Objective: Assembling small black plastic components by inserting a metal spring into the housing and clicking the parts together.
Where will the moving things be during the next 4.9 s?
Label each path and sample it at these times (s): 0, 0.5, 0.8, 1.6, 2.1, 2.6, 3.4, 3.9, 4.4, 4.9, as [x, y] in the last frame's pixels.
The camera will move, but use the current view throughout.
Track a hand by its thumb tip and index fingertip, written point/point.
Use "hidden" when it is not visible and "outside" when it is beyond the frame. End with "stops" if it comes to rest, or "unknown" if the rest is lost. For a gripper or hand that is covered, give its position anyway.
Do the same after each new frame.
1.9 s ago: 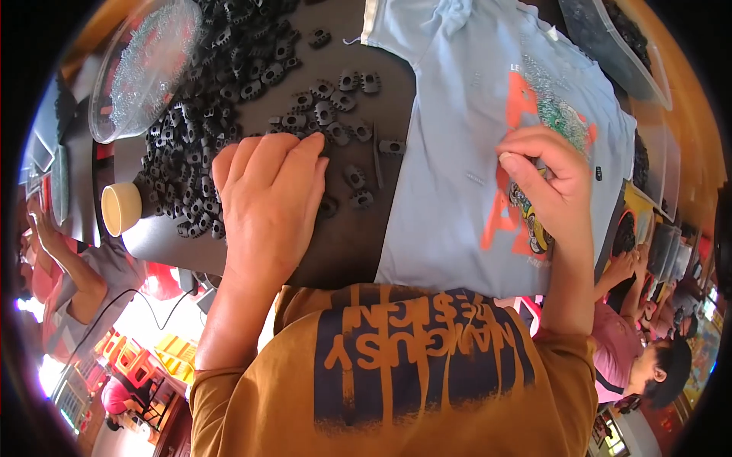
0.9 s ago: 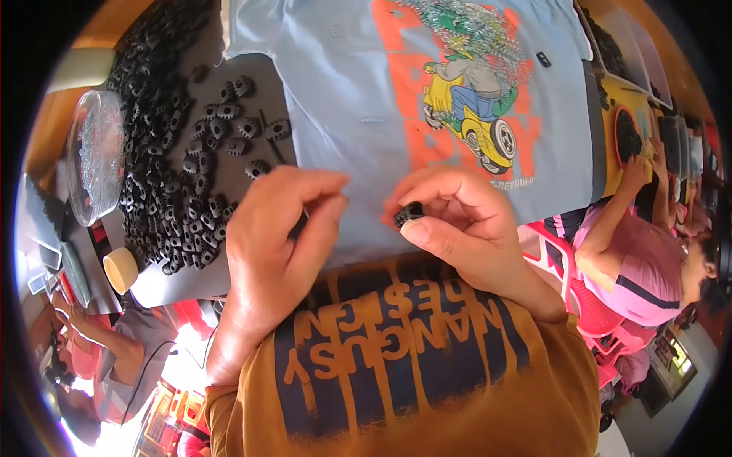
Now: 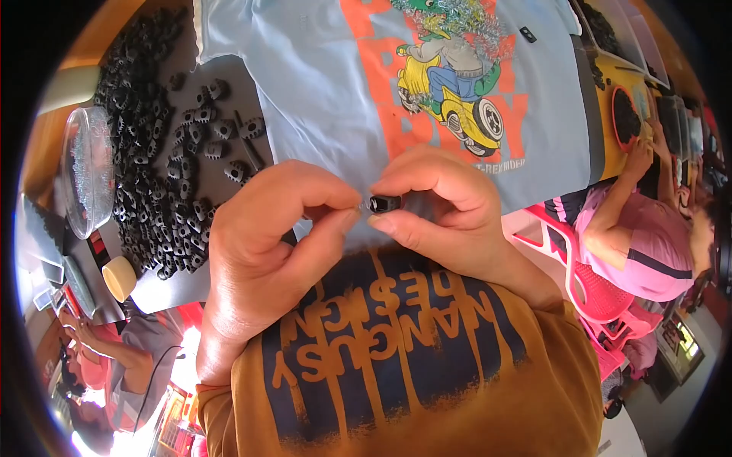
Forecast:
black plastic housing: [384, 203] [395, 203] [401, 202] [350, 222] [339, 236] [339, 234] [334, 245] [329, 256] [297, 196] [273, 144]
small metal spring: [363, 207] [387, 204] [399, 203] [343, 223] hidden hidden hidden hidden hidden hidden
black plastic plunger insert: hidden hidden hidden [257, 214] [304, 241] [322, 231] hidden hidden hidden hidden
left hand: [344, 216]/[347, 203] [362, 235]/[380, 200] [215, 180]/[205, 158] [234, 219]/[237, 196] [287, 248]/[290, 231] [309, 245]/[314, 217] [304, 268]/[305, 226] [318, 252]/[299, 228] [338, 246]/[319, 215] [283, 161]/[262, 125]
right hand: [376, 225]/[378, 196] [389, 225]/[392, 199] [395, 221]/[388, 197] [353, 250]/[341, 219] [338, 274]/[329, 239] [336, 266]/[334, 234] [333, 269]/[335, 244] [328, 275]/[328, 257] [347, 250]/[337, 234] [374, 213]/[367, 199]

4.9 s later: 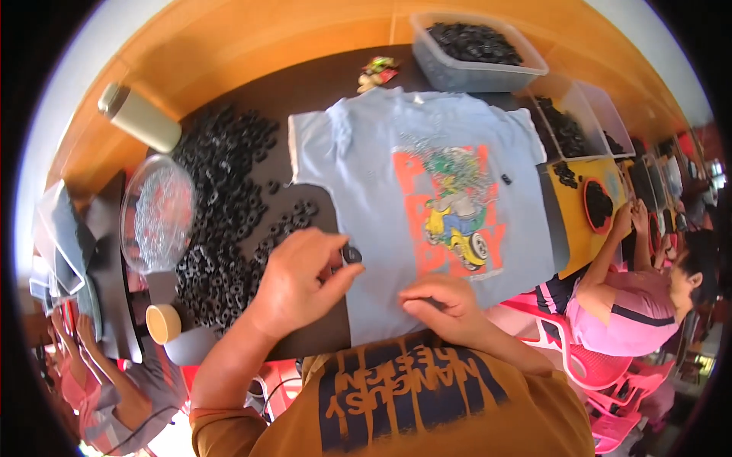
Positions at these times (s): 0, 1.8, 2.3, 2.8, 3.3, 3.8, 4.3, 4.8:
black plastic housing: [272, 186] [272, 186] [272, 186] [338, 236] [414, 291] stops
small metal spring: [373, 173] [373, 173] [373, 173] [373, 173] [373, 173] [373, 173] [373, 173] [403, 255]
left hand: [355, 267]/[346, 241] [262, 211]/[263, 204] [245, 192]/[251, 183] [294, 200]/[290, 194] [404, 297]/[401, 293] [360, 185]/[356, 179] [364, 176]/[354, 174] [384, 255]/[383, 256]
right hand: [408, 307]/[404, 298] [427, 300]/[419, 291] [425, 302]/[418, 291] [423, 301]/[414, 291] [413, 304]/[409, 276] [413, 302]/[408, 284] [409, 311]/[411, 287] [410, 308]/[415, 286]

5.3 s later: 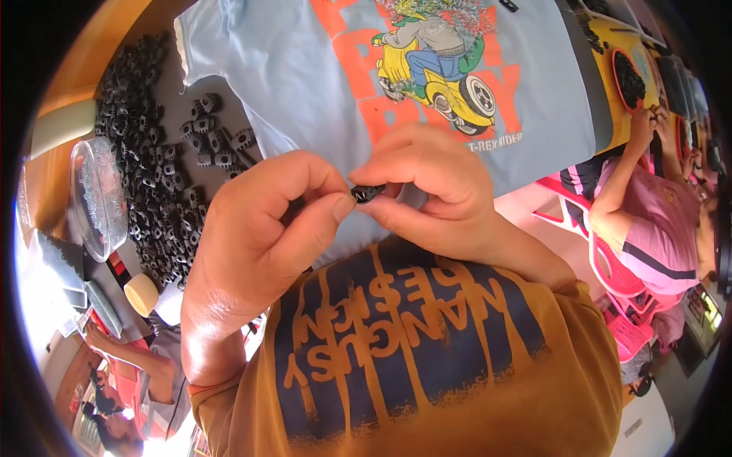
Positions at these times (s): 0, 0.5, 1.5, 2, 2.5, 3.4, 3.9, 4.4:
black plastic housing: [366, 193] [372, 186] [364, 204] [368, 226] [365, 234] [361, 243] [359, 240] [375, 232]
small metal spring: [358, 195] [365, 187] [354, 210] [357, 234] [353, 241] [348, 249] [348, 246] [365, 235]
black plastic plunger insert: hidden [266, 183] [292, 233] [281, 236] [271, 238] hidden hidden hidden
left hand: [335, 205]/[328, 206] [285, 189]/[304, 163] [254, 241]/[318, 221] [275, 249]/[302, 216] [313, 243]/[313, 236] [292, 242]/[290, 229] [286, 243]/[287, 232] [267, 252]/[270, 239]
right hand: [370, 204]/[354, 182] [366, 217]/[356, 187] [360, 241]/[343, 206] [363, 263]/[344, 225] [360, 273]/[340, 233] [357, 271]/[327, 226] [354, 272]/[323, 230] [366, 264]/[334, 229]

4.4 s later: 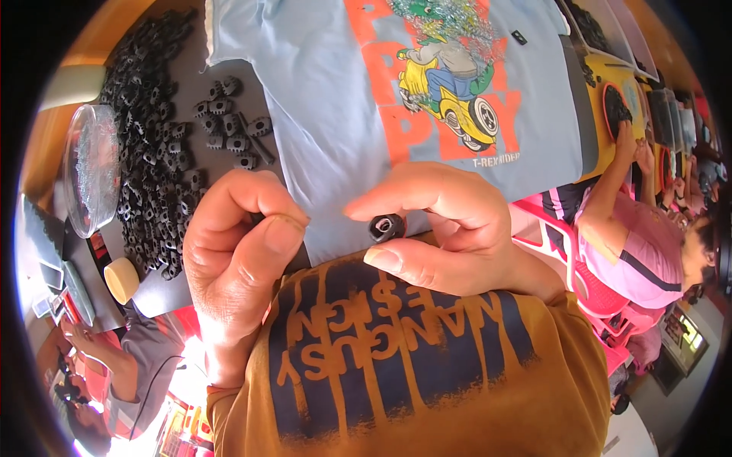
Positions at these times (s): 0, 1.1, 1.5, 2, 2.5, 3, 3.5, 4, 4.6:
black plastic housing: [387, 227] [408, 192] [403, 202] hidden hidden hidden hidden hidden hidden
small metal spring: [383, 226] [409, 191] hidden hidden hidden hidden hidden hidden hidden
left hand: [288, 231]/[289, 220] [294, 234]/[294, 230] [301, 236]/[302, 231] [286, 226]/[298, 189] [322, 261]/[346, 228] [312, 237]/[326, 245] [313, 241]/[314, 246] [296, 232]/[301, 231] [307, 245]/[311, 247]
right hand: [378, 257]/[353, 217] [374, 218]/[348, 209] [371, 230]/[348, 234] [364, 272]/[358, 283] [349, 297]/[359, 304] [339, 292]/[358, 305] [354, 279]/[390, 296] [392, 294]/[411, 298] [468, 318]/[450, 304]

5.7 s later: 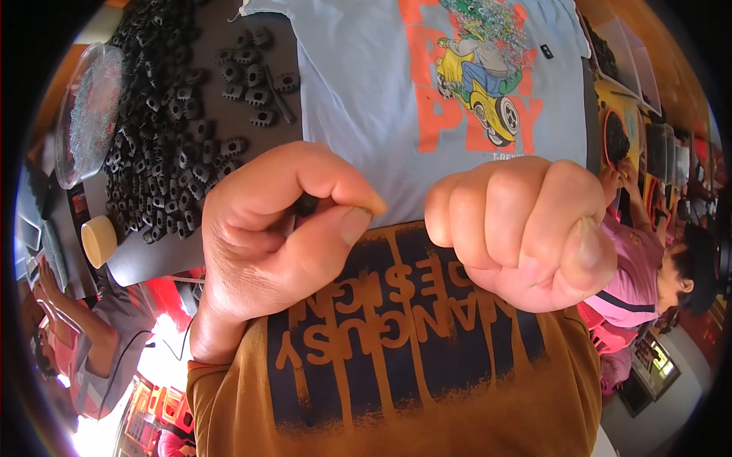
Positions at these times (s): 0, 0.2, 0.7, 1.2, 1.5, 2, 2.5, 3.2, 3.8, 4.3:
black plastic housing: hidden hidden hidden hidden hidden hidden [393, 232] [437, 239] [447, 237] [416, 206]
small metal spring: hidden hidden hidden hidden hidden hidden [393, 230] [434, 239] [441, 238] hidden
left hand: [346, 223]/[367, 213] [343, 225]/[377, 212] [327, 225]/[372, 218] [314, 195]/[346, 222] [365, 233]/[357, 201] [334, 233]/[325, 245] [264, 230]/[276, 226] [266, 136]/[302, 149] [385, 257]/[436, 212] [406, 233]/[410, 176]
right hand: [600, 240]/[534, 273] [615, 226]/[543, 269] [610, 220]/[541, 266] [559, 187]/[512, 243] [539, 168]/[500, 228] [442, 189]/[431, 233] [383, 265]/[310, 170] [392, 296]/[371, 106] [401, 285]/[387, 85] [442, 227]/[367, 89]

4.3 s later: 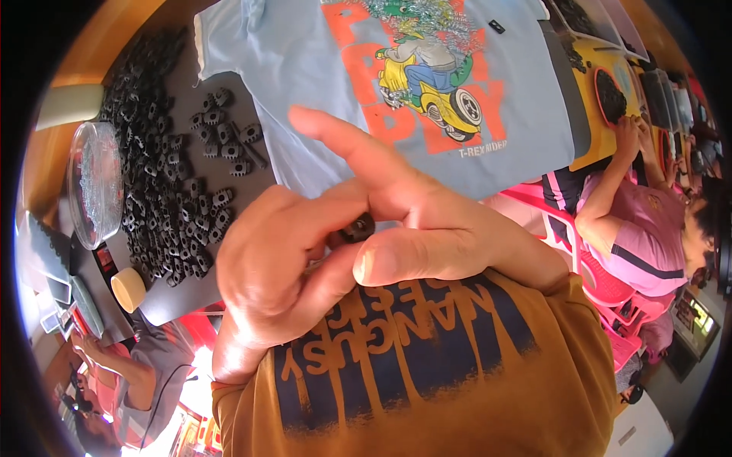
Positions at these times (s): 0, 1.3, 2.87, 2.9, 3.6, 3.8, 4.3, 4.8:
black plastic housing: [359, 227] [341, 195] [339, 181] [338, 180] [330, 178] [330, 156] hidden hidden
black plastic plunger insert: hidden [294, 217] [313, 181] [313, 179] hidden hidden hidden hidden
left hand: [367, 250]/[351, 200] [283, 227]/[285, 203] [306, 211]/[303, 157] [309, 212]/[302, 153] [331, 185]/[314, 151] [334, 192]/[303, 137] [294, 223]/[285, 198] [246, 188]/[232, 167]
right hand: [362, 247]/[300, 132] [354, 203]/[323, 190] [352, 201]/[328, 187] [352, 194]/[328, 183] [343, 176]/[327, 176] [342, 143]/[331, 144] unknown

